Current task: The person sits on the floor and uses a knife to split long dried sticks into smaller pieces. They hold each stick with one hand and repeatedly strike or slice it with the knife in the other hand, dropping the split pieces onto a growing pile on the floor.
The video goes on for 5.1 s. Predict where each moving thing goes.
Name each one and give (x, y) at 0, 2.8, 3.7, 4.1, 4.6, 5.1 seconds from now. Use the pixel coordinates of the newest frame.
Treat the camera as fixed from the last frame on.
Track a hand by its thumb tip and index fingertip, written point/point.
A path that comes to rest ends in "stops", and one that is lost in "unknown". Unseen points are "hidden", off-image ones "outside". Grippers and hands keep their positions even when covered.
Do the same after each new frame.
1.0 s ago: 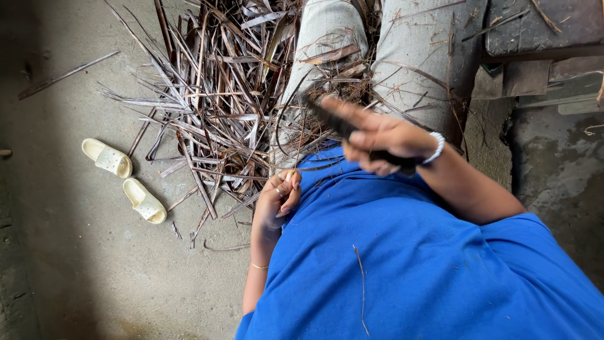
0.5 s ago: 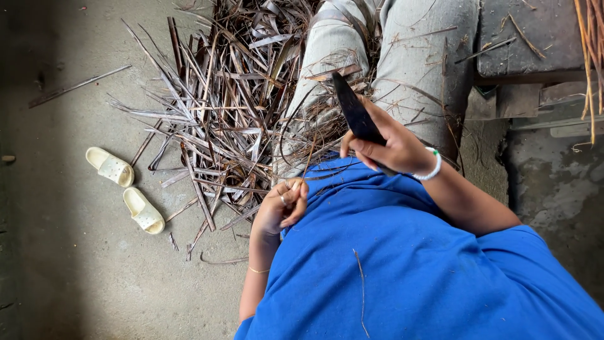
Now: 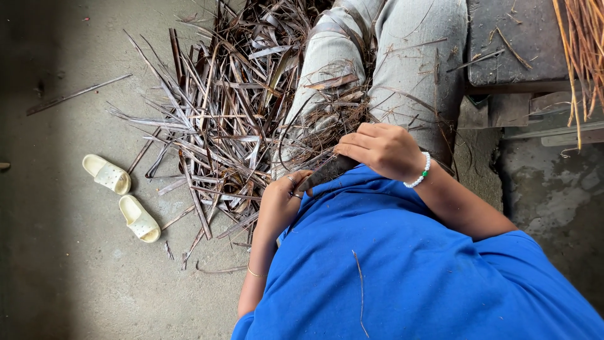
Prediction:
dark-bladed knife: (336, 166) hidden (413, 101) (397, 123) (326, 180) (325, 178)
long dried palm leaf stick: hidden hidden (268, 62) (275, 77) (297, 92) (324, 87)
left hand: (303, 183)/(313, 173) (294, 172)/(287, 140) (310, 162)/(312, 144) (298, 159)/(305, 149) (304, 165)/(309, 168) (298, 176)/(302, 177)
right hand: (343, 148)/(339, 149) (571, 58)/(575, 45) (391, 98)/(373, 107) (397, 121)/(379, 111) (325, 177)/(303, 156) (323, 173)/(304, 154)

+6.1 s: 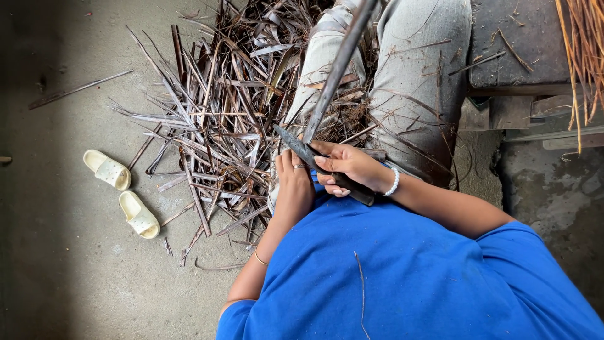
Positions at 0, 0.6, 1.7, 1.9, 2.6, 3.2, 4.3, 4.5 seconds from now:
dark-bladed knife: (321, 164) (323, 154) (324, 143) (322, 147) (325, 142) (337, 129) (351, 112) (353, 112)
long dried palm leaf stick: (335, 80) (351, 83) (336, 103) (344, 95) (339, 104) (302, 131) (216, 143) (246, 127)
left hand: (302, 172)/(297, 150) (301, 174)/(298, 163) (272, 172)/(242, 147) (315, 174)/(296, 143) (271, 175)/(271, 174) (234, 194)/(235, 191) (201, 198)/(197, 173) (236, 165)/(222, 142)
right hand: (318, 160)/(302, 143) (322, 152)/(310, 143) (325, 146)/(309, 138) (326, 151)/(307, 140) (328, 143)/(311, 125) (337, 129)/(325, 113) (354, 108)/(348, 89) (354, 113)/(346, 90)

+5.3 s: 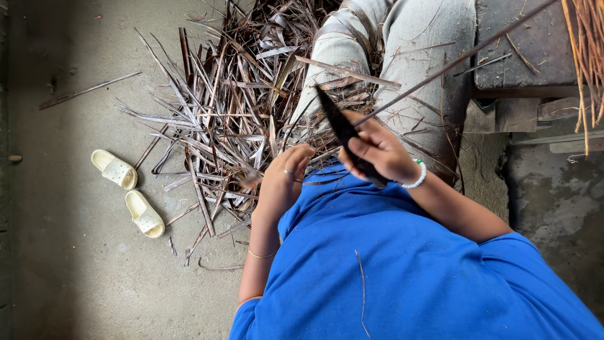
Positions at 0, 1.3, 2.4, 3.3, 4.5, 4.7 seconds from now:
dark-bladed knife: (347, 134) (336, 168) (353, 140) (373, 125) (341, 167) (363, 138)
long dried palm leaf stick: (406, 94) (365, 88) (359, 91) (370, 88) (355, 91) (364, 91)
left hand: (306, 162)/(311, 149) (312, 167)/(314, 158) (291, 182)/(299, 172) (288, 187)/(293, 183) (298, 180)/(307, 177) (291, 185)/(303, 187)
right hand: (355, 141)/(342, 106) (336, 170)/(314, 139) (353, 144)/(339, 108) (371, 132)/(359, 92) (344, 173)/(320, 144) (367, 145)/(351, 108)

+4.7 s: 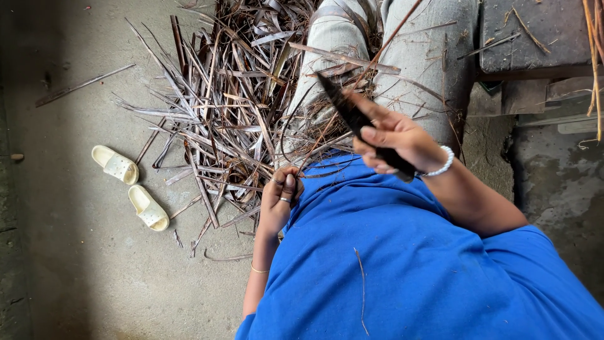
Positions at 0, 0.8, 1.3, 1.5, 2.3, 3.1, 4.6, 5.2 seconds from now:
dark-bladed knife: (362, 126) (380, 110) (342, 157) (342, 164) (343, 160) (384, 106) (378, 109) (344, 155)
long dried palm leaf stick: (363, 76) (367, 81) (369, 95) (362, 94) (354, 90) (355, 101) (351, 106) (349, 92)
left hand: (291, 176)/(303, 178) (283, 184)/(293, 184) (304, 162)/(316, 163) (303, 170)/(317, 180) (309, 168)/(314, 163) (289, 183)/(293, 179) (270, 196)/(277, 187) (306, 168)/(317, 174)
right hand: (367, 133)/(349, 95) (382, 118)/(368, 73) (349, 164)/(325, 128) (346, 170)/(321, 137) (346, 162)/(322, 132) (385, 112)/(374, 68) (381, 122)/(375, 76) (349, 158)/(329, 127)

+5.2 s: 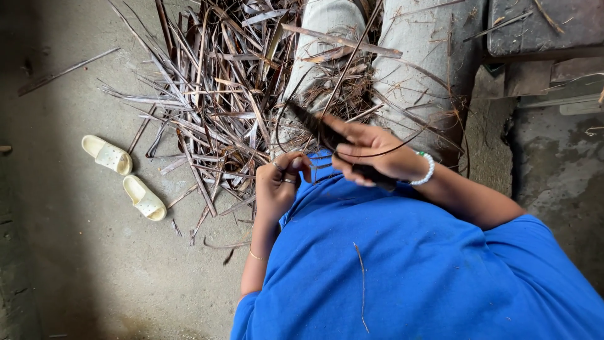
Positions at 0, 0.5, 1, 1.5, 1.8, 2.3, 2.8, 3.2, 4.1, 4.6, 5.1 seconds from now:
dark-bladed knife: (338, 144) (328, 165) (364, 110) (361, 112) (374, 91) (341, 145) (382, 80) (481, 59) (349, 124) (343, 124) (344, 135)
long dried palm leaf stick: (342, 77) (333, 97) (338, 98) (334, 98) (336, 98) (326, 99) (349, 99) (346, 93) (338, 77) (346, 73) (401, 199)
left hand: (298, 159)/(311, 165) (296, 164)/(306, 176) (287, 172)/(296, 185) (281, 177)/(289, 189) (282, 185)/(290, 195) (285, 173)/(293, 178) (287, 183)/(295, 192) (244, 192)/(255, 182) (275, 179)/(268, 186) (292, 167)/(290, 152) (294, 147)/(271, 122)
right hand: (343, 148)/(322, 115) (333, 167)/(304, 142) (368, 116)/(350, 78) (364, 117)/(344, 81) (376, 96)/(364, 50) (348, 149)/(322, 109) (384, 94)/(371, 48) (484, 36)/(482, 28) (351, 127)/(328, 98) (346, 127)/(324, 90) (345, 134)/(320, 108)

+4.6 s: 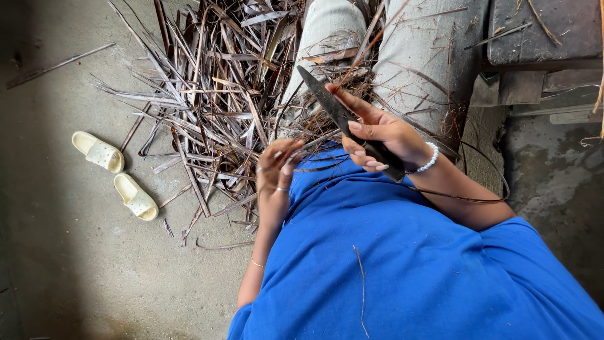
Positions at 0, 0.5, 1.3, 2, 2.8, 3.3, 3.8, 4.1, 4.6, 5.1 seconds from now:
dark-bladed knife: (349, 123) (349, 134) (335, 160) (379, 100) (341, 156) (342, 155) (336, 163) (342, 146) (343, 141) (336, 169)
long dried palm leaf stick: (354, 71) (405, 200) (346, 86) (345, 105) (316, 140) (315, 152) (305, 139) (310, 147) (312, 145) (309, 142)
left hand: (295, 166)/(293, 150) (297, 145)/(276, 119) (303, 158)/(311, 163) (278, 190)/(288, 194) (312, 162)/(319, 167) (311, 166)/(319, 167) (303, 163)/(312, 165) (308, 158)/(320, 162) (308, 157)/(320, 162) (308, 163)/(311, 177)
right hand: (352, 126)/(331, 88) (350, 133)/(326, 106) (338, 164)/(311, 135) (383, 109)/(368, 69) (344, 160)/(320, 124) (344, 152)/(322, 130) (338, 166)/(315, 135) (343, 154)/(323, 120) (345, 149)/(321, 120) (339, 170)/(309, 144)

